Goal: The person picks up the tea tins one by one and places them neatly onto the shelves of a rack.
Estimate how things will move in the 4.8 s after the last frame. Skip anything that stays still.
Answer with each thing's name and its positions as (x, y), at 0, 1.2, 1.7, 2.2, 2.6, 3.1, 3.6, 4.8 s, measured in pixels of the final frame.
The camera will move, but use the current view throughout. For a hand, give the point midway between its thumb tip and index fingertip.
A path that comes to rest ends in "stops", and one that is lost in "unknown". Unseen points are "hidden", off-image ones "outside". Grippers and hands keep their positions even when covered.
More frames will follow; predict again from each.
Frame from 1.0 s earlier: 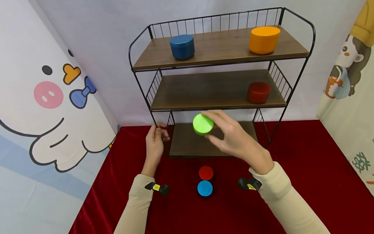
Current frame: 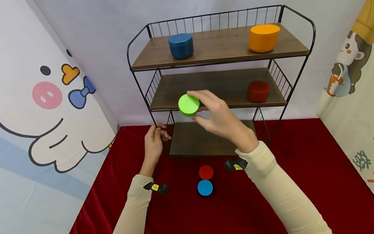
green round tea tin: (189, 105) (181, 95) stops
right hand: (187, 106) (181, 97) (184, 96) (192, 107) (203, 131) (209, 158) (216, 171) (207, 169)

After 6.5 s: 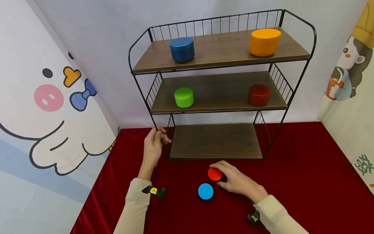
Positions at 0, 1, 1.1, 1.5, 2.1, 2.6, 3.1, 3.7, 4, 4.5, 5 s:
small red tea tin: (215, 175) (233, 155) (235, 153) (239, 149) (243, 149) stops
right hand: (210, 171) (227, 153) (228, 151) (232, 147) (235, 147) (235, 147) (235, 147) (236, 147) (236, 147) (240, 148) (240, 163)

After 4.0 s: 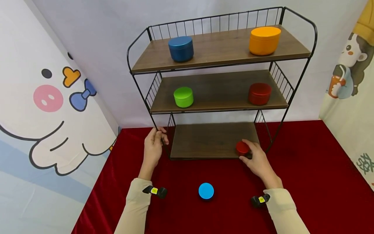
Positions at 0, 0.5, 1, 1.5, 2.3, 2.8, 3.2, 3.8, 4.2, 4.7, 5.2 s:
small light blue tea tin: (206, 192) (206, 192) (206, 192) (206, 192) (206, 192) (204, 192) (202, 192) (197, 184) (192, 176) (192, 165) (190, 156)
right hand: (236, 146) (241, 148) (241, 162) (228, 180) (209, 186) (201, 186) (199, 187) (194, 180) (190, 172) (189, 161) (187, 154)

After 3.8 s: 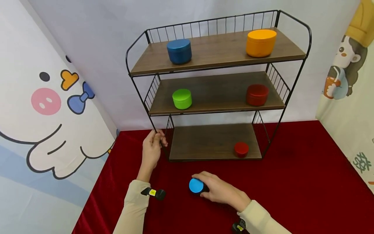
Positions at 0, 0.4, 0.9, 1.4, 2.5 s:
small light blue tea tin: (196, 186) (192, 178) (191, 167) (189, 158) (185, 151)
right hand: (193, 181) (189, 173) (188, 163) (186, 155) (182, 149)

